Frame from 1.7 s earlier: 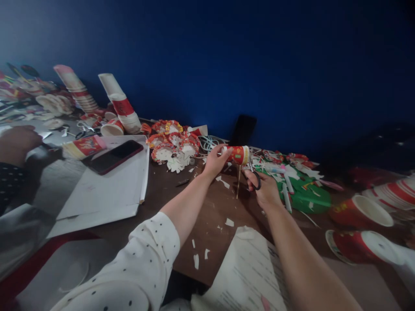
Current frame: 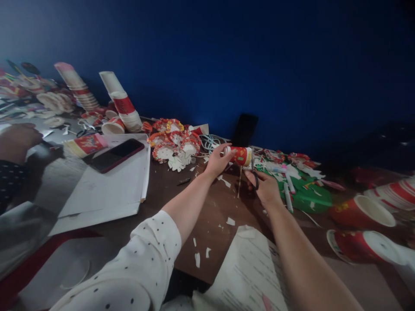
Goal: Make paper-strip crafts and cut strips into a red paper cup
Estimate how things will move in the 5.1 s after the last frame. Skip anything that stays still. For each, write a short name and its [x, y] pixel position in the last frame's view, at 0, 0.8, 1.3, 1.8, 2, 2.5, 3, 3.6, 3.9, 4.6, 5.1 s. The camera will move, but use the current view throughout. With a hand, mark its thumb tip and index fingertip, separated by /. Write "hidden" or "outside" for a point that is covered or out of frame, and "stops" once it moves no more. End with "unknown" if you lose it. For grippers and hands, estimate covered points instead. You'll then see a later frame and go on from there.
left hand: [234, 150]/[232, 144] [229, 144]/[227, 146] [231, 146]/[228, 146] [230, 146]/[227, 146] [227, 144]/[225, 148] [230, 147]/[228, 147] [226, 145]/[225, 153] [230, 147]/[228, 150] [228, 145]/[227, 151] [233, 149]/[231, 151] [232, 149]/[231, 151]
right hand: [245, 171]/[245, 173] [244, 170]/[246, 179] [243, 172]/[243, 173] [245, 171]/[246, 180] [239, 173]/[241, 179] [241, 171]/[240, 175] [238, 174]/[238, 179] [241, 172]/[242, 179] [239, 173]/[240, 180] [243, 172]/[244, 181] [239, 173]/[240, 174]

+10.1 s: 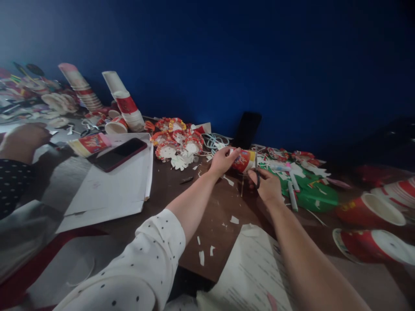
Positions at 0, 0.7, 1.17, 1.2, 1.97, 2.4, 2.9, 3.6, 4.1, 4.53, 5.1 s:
red patterned paper cup: [243, 161] [244, 163] [245, 163] [246, 162] [242, 152] [241, 152] [242, 154] [245, 156] stops
black-handled scissors: [257, 173] [264, 169] [272, 168] [273, 168] [260, 170] [261, 172] [261, 174] [261, 174] [259, 173] stops
left hand: [239, 148]/[238, 152] [242, 150]/[240, 155] [243, 151]/[241, 150] [243, 151]/[241, 149] [239, 148]/[235, 144] [239, 149]/[234, 144] [239, 148]/[235, 143] [240, 147]/[241, 151] [240, 149]/[241, 154] stops
right hand: [247, 170]/[248, 171] [256, 166]/[256, 175] [262, 164]/[265, 159] [262, 164]/[265, 159] [252, 169]/[253, 167] [251, 170]/[253, 172] [250, 171]/[254, 172] [251, 170]/[255, 172] [250, 171]/[254, 172] [251, 170]/[256, 172] [252, 168]/[255, 172]

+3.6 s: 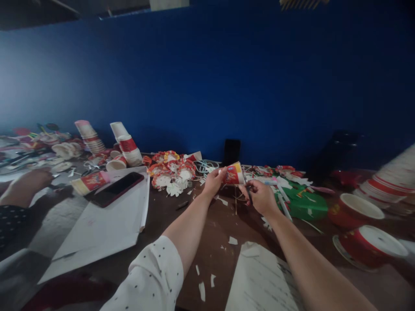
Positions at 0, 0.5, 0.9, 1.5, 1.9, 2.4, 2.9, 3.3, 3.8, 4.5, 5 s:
red patterned paper cup: [232, 175] [233, 176] [234, 177] [234, 177] [234, 177] [237, 180] [238, 180] [235, 177] [235, 178] [237, 182] [238, 181]
black-handled scissors: [248, 188] [248, 188] [248, 187] [247, 185] [260, 178] [254, 181] [259, 182] [258, 182] [262, 183] [257, 182] [253, 181]
left hand: [226, 167]/[229, 171] [226, 169]/[229, 174] [229, 170]/[230, 176] [228, 169]/[230, 176] [228, 169]/[230, 173] [227, 168]/[231, 174] [231, 170]/[233, 173] [225, 167]/[228, 175] [228, 172]/[230, 169] [233, 184]/[231, 172] [227, 183]/[232, 172]
right hand: [238, 186]/[243, 188] [239, 188]/[243, 189] [239, 186]/[244, 188] [238, 183]/[243, 187] [249, 177]/[253, 178] [244, 183]/[248, 177] [248, 180]/[251, 180] [248, 180]/[250, 181] [253, 178]/[255, 180] [246, 182]/[251, 173] [244, 183]/[249, 173]

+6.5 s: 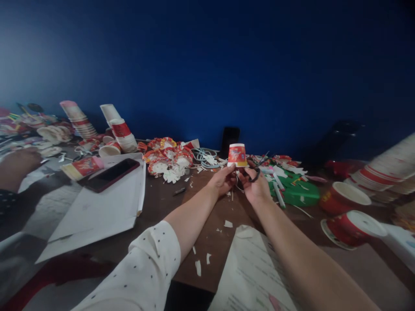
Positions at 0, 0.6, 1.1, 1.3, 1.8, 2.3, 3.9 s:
red patterned paper cup: [237, 155] [242, 157] [240, 157] [241, 158] [238, 157] [242, 157] [223, 149]
black-handled scissors: [255, 171] [259, 172] [259, 170] [261, 171] [257, 171] [257, 171] [231, 179]
left hand: [236, 164]/[236, 166] [231, 164]/[233, 168] [226, 161]/[228, 167] [228, 162]/[229, 166] [227, 163]/[229, 163] [231, 165]/[233, 164] [224, 158]/[223, 163]
right hand: [245, 168]/[250, 164] [250, 168]/[253, 167] [249, 169]/[252, 168] [253, 169]/[255, 169] [250, 169]/[250, 167] [247, 169]/[251, 166] [222, 182]/[228, 181]

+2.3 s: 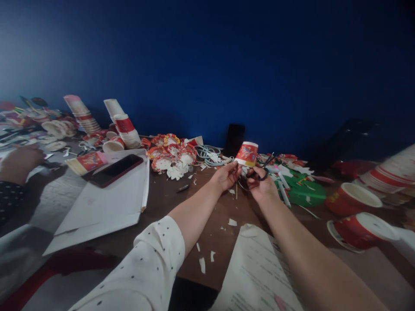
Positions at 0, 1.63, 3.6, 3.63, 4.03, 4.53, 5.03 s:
red patterned paper cup: [247, 155] [228, 147] [243, 156] stops
black-handled scissors: [263, 169] [236, 178] [242, 176] [243, 176] [244, 175] stops
left hand: [236, 163]/[237, 162] [228, 155]/[227, 160] [235, 161]/[237, 168] [235, 162]/[238, 168] [238, 161]/[239, 169] stops
right hand: [253, 167]/[257, 165] [226, 180]/[232, 179] [233, 172]/[237, 174] [233, 172]/[238, 173] [235, 170]/[240, 173] [236, 168]/[238, 174] [239, 166]/[241, 175]

